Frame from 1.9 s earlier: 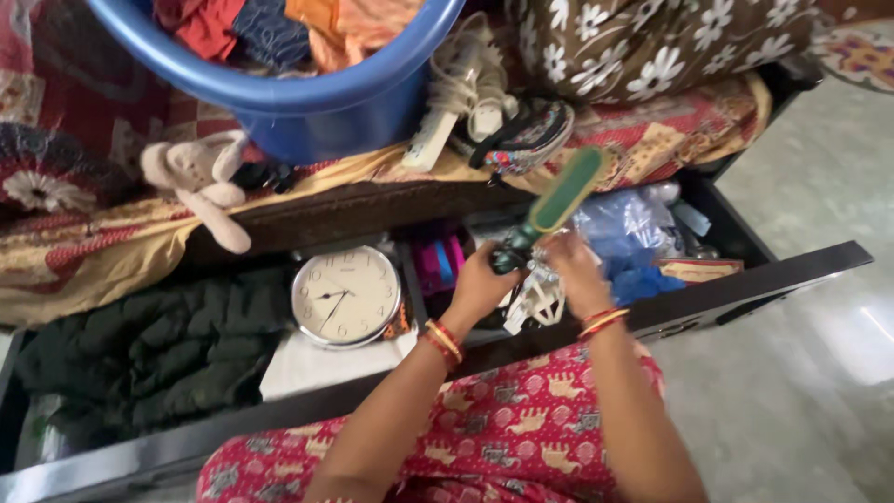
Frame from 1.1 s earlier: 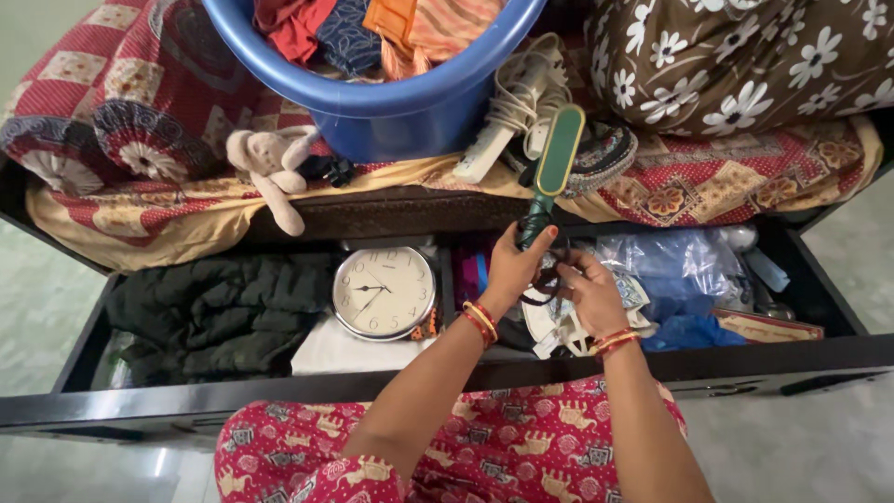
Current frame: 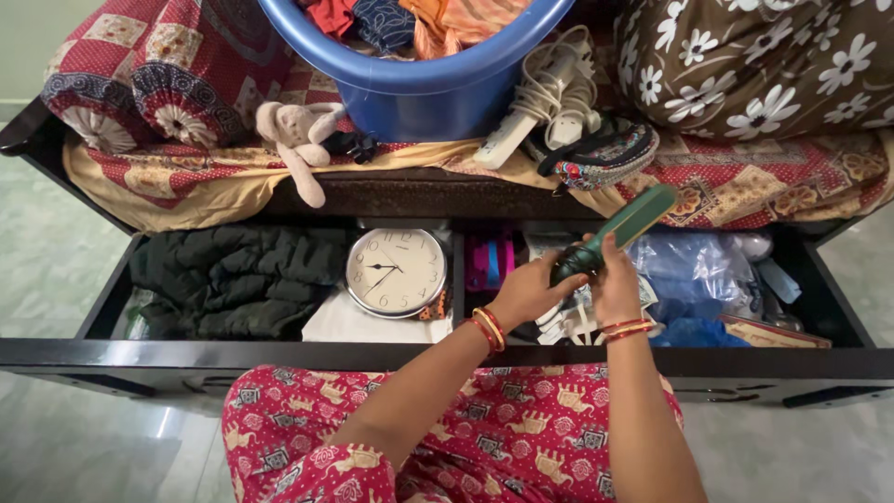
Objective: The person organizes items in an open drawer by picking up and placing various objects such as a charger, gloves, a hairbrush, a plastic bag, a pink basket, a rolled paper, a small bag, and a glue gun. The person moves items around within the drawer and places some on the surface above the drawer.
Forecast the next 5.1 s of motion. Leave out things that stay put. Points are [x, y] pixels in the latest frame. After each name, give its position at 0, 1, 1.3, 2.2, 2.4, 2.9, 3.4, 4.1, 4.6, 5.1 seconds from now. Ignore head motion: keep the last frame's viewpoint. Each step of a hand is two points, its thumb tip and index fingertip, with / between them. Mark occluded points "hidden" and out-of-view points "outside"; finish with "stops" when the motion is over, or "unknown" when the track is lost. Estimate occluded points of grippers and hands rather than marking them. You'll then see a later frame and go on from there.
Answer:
green corded hair straightener brush: [615, 233] [666, 253] [699, 255] [671, 246] [668, 247] [704, 258] [748, 277] [713, 254] [702, 246] [743, 266]
left hand: [580, 277]/[559, 261] [523, 263]/[523, 260] [442, 197]/[451, 201] [614, 321]/[625, 295] [608, 283]/[611, 274] [544, 325]/[547, 314] [494, 206]/[493, 206] [594, 274]/[592, 278] [600, 305]/[599, 302] [523, 217]/[530, 208]
right hand: [615, 237]/[592, 239] [674, 244]/[661, 240] [687, 248]/[692, 248] [691, 242]/[673, 234] [684, 240]/[671, 233] [693, 249]/[700, 245] [721, 255]/[725, 257] [701, 250]/[708, 242] [688, 243]/[695, 235] [707, 254]/[728, 252]

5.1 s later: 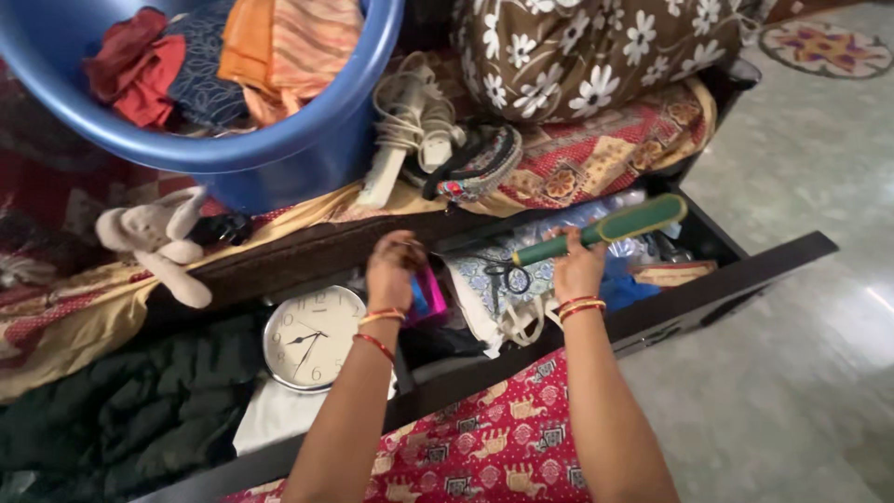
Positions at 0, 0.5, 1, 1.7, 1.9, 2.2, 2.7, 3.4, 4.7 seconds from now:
green corded hair straightener brush: [603, 231] [581, 235] [528, 225] [464, 134] [437, 159] [423, 245] [439, 344] [486, 240] [458, 271]
left hand: [407, 251]/[410, 241] [445, 323]/[438, 324] [484, 258]/[479, 244] [461, 192]/[444, 183] [424, 205]/[405, 178] [407, 278]/[392, 252] [410, 363]/[402, 335] [459, 259]/[438, 277] [427, 302]/[427, 283]
right hand: [573, 230]/[588, 222] [586, 227]/[577, 226] [514, 234]/[514, 225] [472, 280]/[470, 274] [495, 256]/[500, 251] [534, 225]/[538, 227] [550, 227]/[550, 231] [456, 270]/[461, 251] [491, 255]/[489, 251]

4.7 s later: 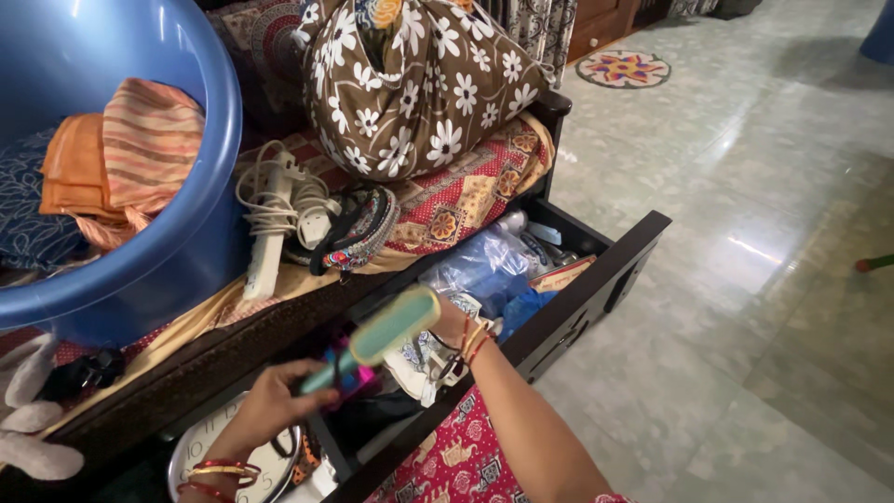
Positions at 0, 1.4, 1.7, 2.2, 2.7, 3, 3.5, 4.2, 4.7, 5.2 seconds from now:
green corded hair straightener brush: [363, 348] [374, 360] [379, 282] [366, 326] [318, 361] [346, 392] [231, 367] [221, 348] [300, 338] [261, 342]
left hand: [337, 392]/[335, 370] [335, 401]/[333, 378] [360, 338]/[350, 313] [358, 358]/[345, 328] [295, 407]/[282, 375] [307, 451]/[313, 433] [221, 416]/[245, 428] [233, 398]/[236, 394] [297, 391]/[299, 389] [268, 389]/[264, 376]
right hand: [396, 317]/[395, 314] [413, 296]/[413, 302] [386, 324]/[385, 335] [405, 312]/[406, 313] [410, 290]/[412, 291] [378, 296]/[380, 298] [314, 423]/[321, 423] [363, 351]/[377, 345] [317, 413]/[302, 380] [296, 409]/[302, 398]

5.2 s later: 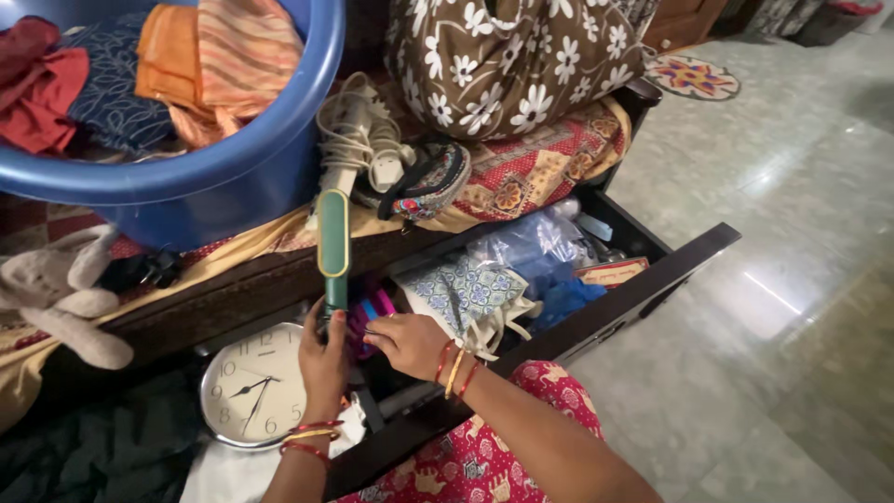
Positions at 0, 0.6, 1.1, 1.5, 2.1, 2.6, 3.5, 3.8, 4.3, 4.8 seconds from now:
green corded hair straightener brush: [335, 268] [366, 278] [357, 270] [348, 269] [391, 280] [375, 293] [375, 279] [384, 274] [397, 275] [376, 277]
left hand: [337, 313]/[330, 301] [363, 333]/[336, 300] [368, 331]/[331, 291] [362, 319]/[332, 300] [374, 337]/[355, 307] [370, 325]/[377, 345] [372, 349]/[387, 343] [374, 337]/[387, 344] [385, 331]/[371, 322] [375, 327]/[371, 333]
right hand: [368, 336]/[371, 328] [366, 324]/[381, 321] [357, 313]/[376, 316] [370, 322]/[376, 321] [365, 302]/[373, 307] [365, 308]/[365, 307] [371, 313]/[360, 307] [381, 308]/[368, 303] [378, 297]/[376, 299] [364, 308]/[359, 317]

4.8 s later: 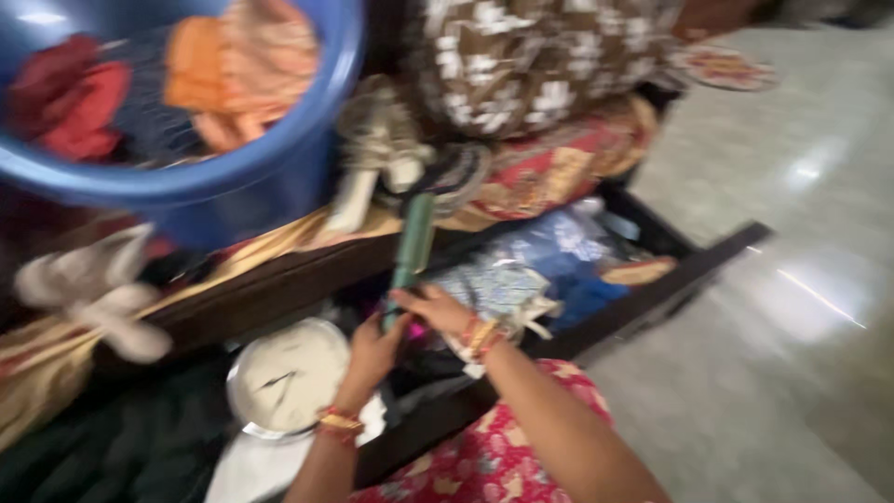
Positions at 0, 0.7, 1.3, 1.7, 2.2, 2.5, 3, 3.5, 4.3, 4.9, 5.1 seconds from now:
green corded hair straightener brush: [408, 265] [423, 266] [400, 277] [356, 266] [358, 259] [303, 279] [328, 296] [363, 295] [318, 302] [357, 302] [366, 301]
left hand: [405, 314]/[401, 320] [418, 328]/[398, 314] [398, 298]/[404, 311] [370, 285]/[370, 287] [379, 294]/[357, 278] [368, 297]/[353, 275] [335, 291]/[357, 287] [394, 310]/[395, 318] [333, 288]/[349, 289] [378, 308]/[380, 318] [387, 310]/[385, 317]
right hand: [395, 295]/[390, 303] [406, 292]/[409, 301] [399, 284]/[407, 300] [396, 304]/[400, 301] [398, 301]/[396, 299] [387, 313]/[379, 316] [386, 311]/[393, 314] [414, 297]/[413, 296] [374, 325]/[375, 338] [396, 319]/[398, 305] [401, 313]/[397, 295]

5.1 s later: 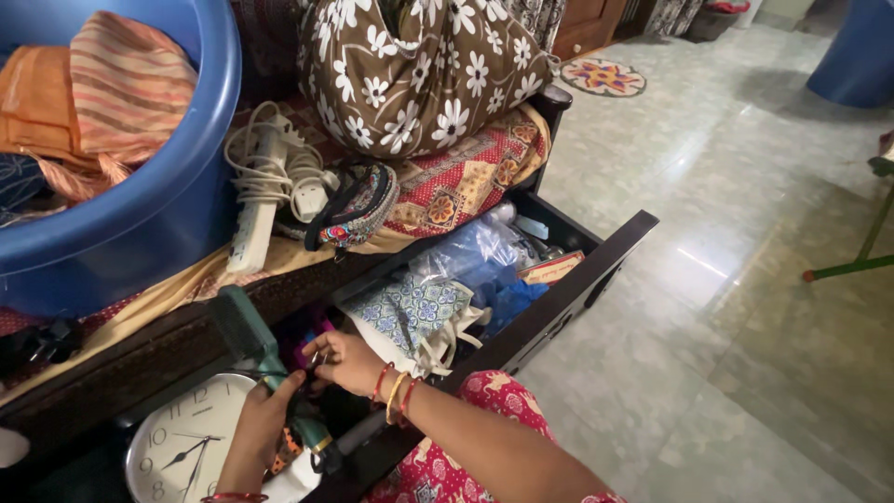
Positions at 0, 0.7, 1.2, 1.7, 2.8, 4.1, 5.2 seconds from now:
green corded hair straightener brush: [272, 367] [273, 357] [248, 356] [231, 375] [186, 338] [25, 345] [25, 345]
left hand: [298, 373]/[298, 380] [291, 366]/[275, 350] [278, 373]/[249, 360] [271, 390]/[257, 381] outside [167, 412]/[175, 403] [327, 343]/[364, 329]
right hand: [316, 372]/[308, 353] [310, 367]/[314, 349] [292, 434]/[299, 375] [292, 431]/[291, 375] [197, 404]/[202, 348] [402, 292]/[406, 269] [548, 226]/[501, 210]

